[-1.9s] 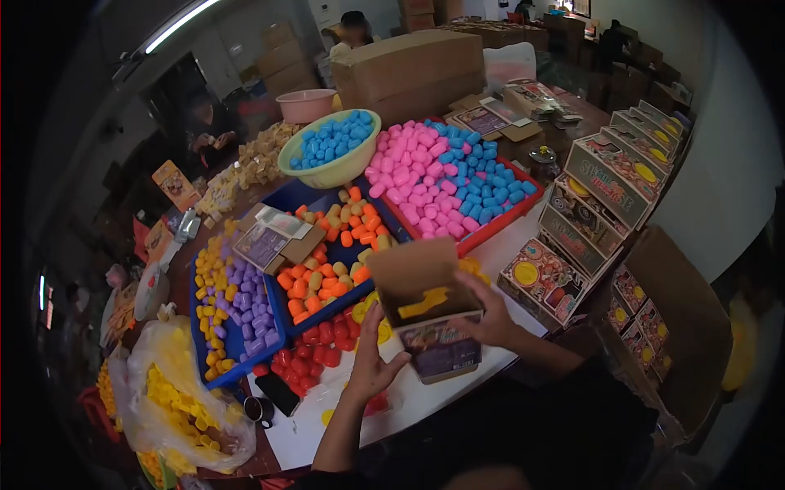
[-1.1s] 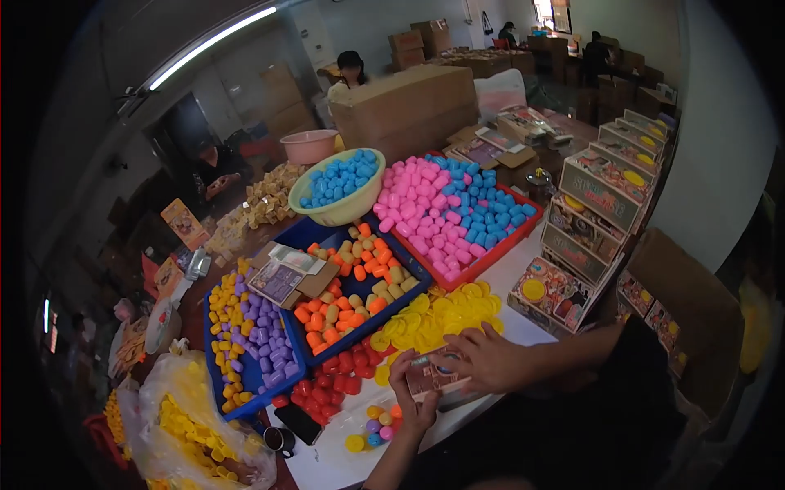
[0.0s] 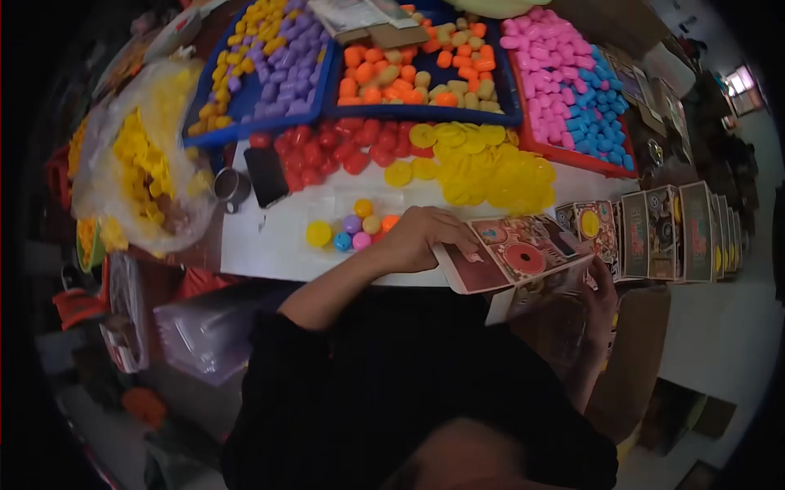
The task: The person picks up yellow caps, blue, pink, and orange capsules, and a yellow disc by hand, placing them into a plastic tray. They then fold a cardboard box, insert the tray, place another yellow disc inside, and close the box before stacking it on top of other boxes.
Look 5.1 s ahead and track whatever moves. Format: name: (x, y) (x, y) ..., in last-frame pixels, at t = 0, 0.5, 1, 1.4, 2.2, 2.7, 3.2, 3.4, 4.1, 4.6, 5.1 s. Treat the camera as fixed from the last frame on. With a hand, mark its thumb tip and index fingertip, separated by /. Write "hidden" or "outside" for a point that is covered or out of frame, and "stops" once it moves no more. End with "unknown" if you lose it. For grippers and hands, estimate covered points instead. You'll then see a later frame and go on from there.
printed cardboard toy box: (521, 260) (500, 254) (475, 242) (453, 236) (438, 236) (434, 248) (436, 241) (438, 241) (439, 233) stops
clear plastic tray of colored capsules: (353, 224) (353, 224) (371, 228) (379, 238) hidden hidden hidden hidden hidden hidden hidden
yellow plastic disc: (426, 169) (426, 169) (426, 169) (426, 169) (426, 169) (426, 169) (418, 163) (452, 222) (429, 248) (423, 256) (420, 250)
left hand: (449, 259)/(470, 252) (417, 234)/(440, 208) (337, 261)/(375, 190) (355, 268)/(384, 194) (377, 255)/(378, 258) (354, 219)/(363, 212) (399, 283)/(409, 248) (406, 280)/(419, 243) (412, 271)/(410, 215) (405, 257)/(399, 243) (358, 223)/(335, 199)
right hand: (584, 288)/(598, 261) (445, 293)/(468, 242) (430, 265)/(423, 269) (403, 265)/(395, 258) (388, 276)/(386, 256) (438, 235)/(433, 209) (412, 184)/(412, 167) (446, 232)/(448, 213) (429, 266)/(428, 244) (432, 264)/(426, 249) (435, 264)/(435, 238)

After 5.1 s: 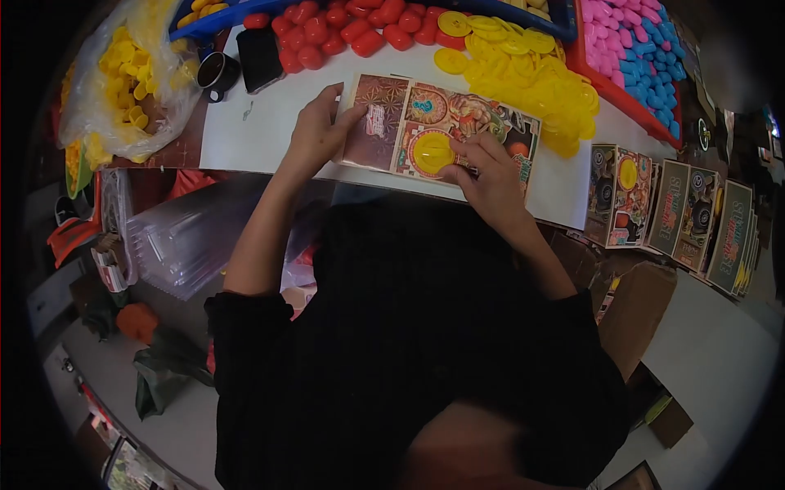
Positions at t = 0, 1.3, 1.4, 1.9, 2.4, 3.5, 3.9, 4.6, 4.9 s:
printed cardboard toy box: (451, 137) (476, 144) (477, 145) (515, 134) (658, 190) stops
yellow plastic disc: (432, 152) hidden hidden hidden (670, 235) stops
clear plastic tray: hidden hidden hidden hidden hidden (145, 239) (410, 128) (414, 137) (412, 129)
left hand: (360, 109)/(336, 80) (462, 181)/(489, 95) (465, 184)/(495, 103) (286, 145)/(225, 55) (166, 265)/(153, 243) (119, 281)/(128, 270) (150, 95)/(135, 98) (129, 84)/(122, 84) (289, 69)/(302, 47)
right hand: (449, 170)/(455, 138) (495, 198)/(516, 120) (489, 195)/(518, 114) (577, 188)/(630, 127) (654, 264)/(678, 259) (495, 161)/(508, 128) (418, 193)/(408, 164) (421, 190)/(415, 164) (410, 181)/(409, 160)

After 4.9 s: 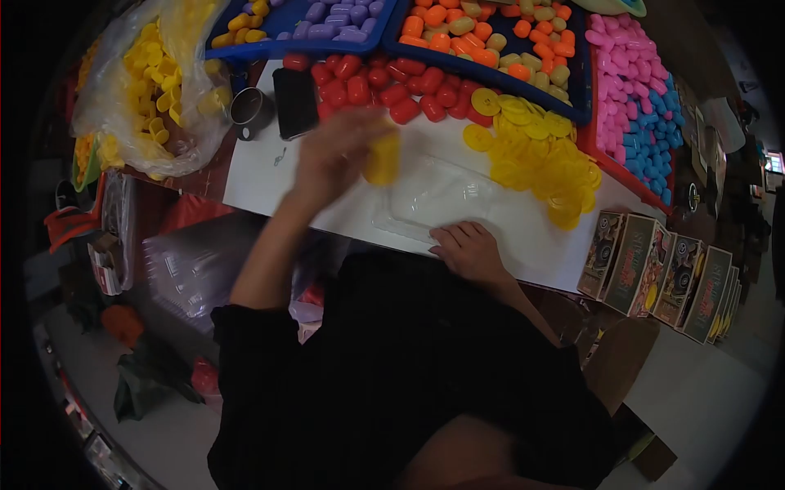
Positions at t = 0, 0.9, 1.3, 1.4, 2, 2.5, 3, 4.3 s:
yellow plastic cap: (381, 157) (398, 209) (399, 208) (399, 208) (397, 209) (397, 208) (401, 207) (399, 193)
blue capsule: hidden hidden hidden hidden hidden hidden (551, 98) (428, 204)
left hand: (342, 138)/(359, 121) (406, 204)/(397, 193) (406, 204)/(396, 193) (404, 205)/(394, 193) (400, 210)/(392, 195) (402, 206)/(394, 194) (407, 205)/(398, 193) (378, 140)/(362, 118)
right hand: (434, 251)/(435, 232) (469, 85)/(471, 78) (601, 94)/(606, 77) (596, 101)/(598, 83) (641, 175)/(642, 177) (649, 147)/(649, 147) (565, 113)/(555, 83) (444, 228)/(431, 187)

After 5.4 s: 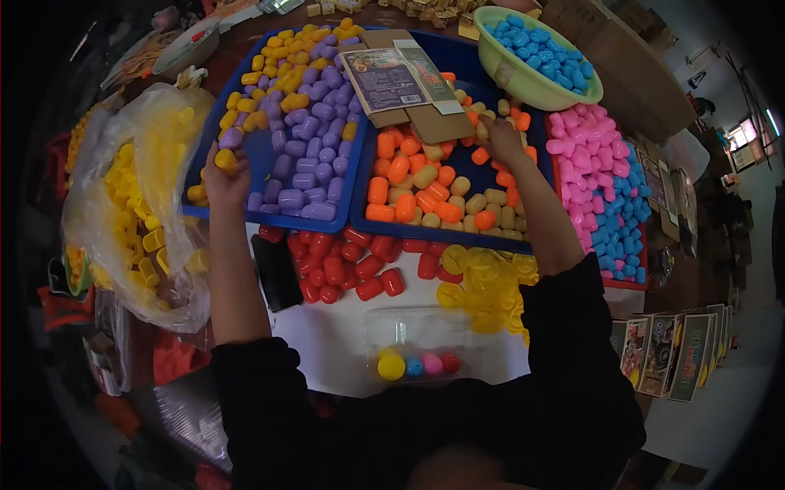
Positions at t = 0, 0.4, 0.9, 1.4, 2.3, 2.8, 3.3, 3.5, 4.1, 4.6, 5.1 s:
clear plastic tray: (417, 345) (417, 345) (417, 345) (417, 345) (417, 345) (382, 354) (373, 352) stops
purple capsule: (231, 138) (275, 159) (415, 340) (374, 357) stops
yellow capsule: (226, 159) (266, 189) (384, 343) (401, 326) (389, 340) stops
orange capsule: hidden hidden (475, 305) (395, 359) stops
tan capsule: (483, 129) (481, 167) (504, 309) (466, 360) (414, 361) stops
printed cardboard toy box: (401, 83) (401, 83) hidden hidden hidden hidden (402, 80) (388, 83) (427, 124) (555, 328) (504, 384)
left hand: (219, 140)/(230, 135) (256, 168)/(269, 156) (411, 344)/(410, 321) (409, 324)/(404, 310) (390, 321)/(388, 314) (365, 331)/(361, 320) (347, 284)/(348, 271) (354, 260)/(354, 251) (432, 247)/(407, 181) (496, 381)/(523, 327) (489, 443)/(512, 396)
right hand: (478, 142)/(480, 117) (468, 172)/(471, 157) (478, 307)/(485, 279) (458, 367)/(461, 338) (439, 387)/(452, 347) (413, 391)/(432, 344) (442, 120)/(462, 99) (411, 112)/(427, 93) (503, 220)/(533, 180) (580, 365)/(620, 324) (518, 433)/(543, 421)

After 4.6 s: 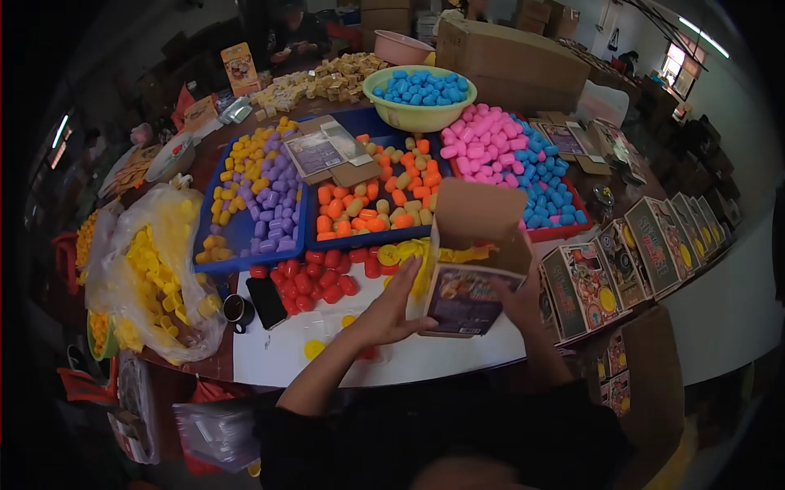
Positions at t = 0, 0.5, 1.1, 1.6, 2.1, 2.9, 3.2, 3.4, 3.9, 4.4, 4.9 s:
clear plastic tray: (350, 349) (350, 349) (350, 349) (350, 349) (350, 349) (350, 349) (350, 349) (350, 349) (345, 342) (329, 344) (306, 345)
printed cardboard toy box: (475, 269) (437, 322) (418, 321) (500, 301) (468, 370) (448, 355) (451, 346) (441, 340) (420, 336) (435, 334) (445, 338)
left hand: (430, 321)/(424, 263) (426, 363)/(418, 305) (430, 351)/(406, 311) (414, 344)/(395, 298) (426, 364)/(451, 350) (417, 346)/(424, 342) (410, 349)/(418, 344) (376, 342)/(384, 297) (331, 366)/(347, 307) (342, 359)/(355, 312) (391, 342)/(393, 335)
right hand: (487, 275)/(513, 232) (468, 362)/(479, 337) (440, 366)/(420, 301) (546, 335)/(542, 288) (516, 356)/(511, 315) (439, 399)/(441, 341) (420, 386)/(418, 343) (406, 363)/(411, 338) (400, 355)/(393, 357) (430, 359)/(429, 346) (438, 358)/(437, 343)

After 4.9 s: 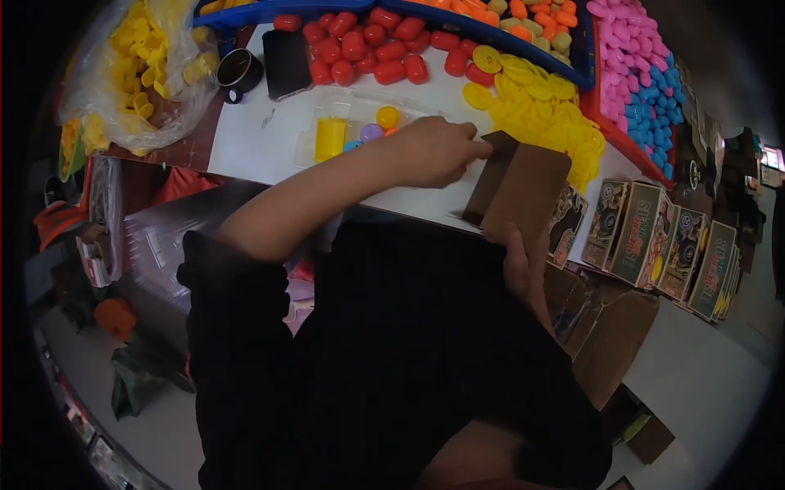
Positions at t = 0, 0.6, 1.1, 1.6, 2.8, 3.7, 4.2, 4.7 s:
clear plastic tray: (352, 130) (352, 130) (352, 130) (352, 130) (385, 148) (346, 151) (349, 152) hidden
yellow plastic cap: (330, 138) (329, 141) (329, 135) (322, 148) hidden (335, 154) (326, 158) hidden
pink capsule: (378, 158) (376, 158) (376, 158) (376, 158) (377, 164) (386, 174) (383, 175) hidden
blue capsule: (352, 146) (352, 146) (352, 146) (352, 146) (359, 161) (368, 165) (362, 170) hidden
purple capsule: (372, 134) (372, 134) (372, 134) (372, 134) (370, 144) (384, 151) (379, 153) hidden
yellow capsule: (388, 118) (388, 118) (388, 118) (388, 118) (389, 128) (399, 133) (394, 135) hidden
orange capsule: (395, 141) (393, 140) (393, 140) (393, 140) (397, 149) (396, 155) (395, 158) hidden
printed cardboard toy box: (530, 202) (504, 178) (499, 179) (493, 173) (495, 172) (456, 169) stops
left hand: (457, 170)/(461, 161) (326, 125)/(336, 105) (306, 137)/(317, 129) (325, 131)/(342, 86) (343, 173)/(405, 100) (325, 152)/(319, 149) (316, 151)/(318, 153) (394, 183)/(404, 184)
right hand: (510, 223)/(514, 201) (467, 196)/(460, 186) (468, 192)/(457, 185) (456, 190)/(451, 179) (456, 194)/(452, 183) (400, 198)/(399, 185) (401, 198)/(398, 193) (401, 202)/(398, 176)

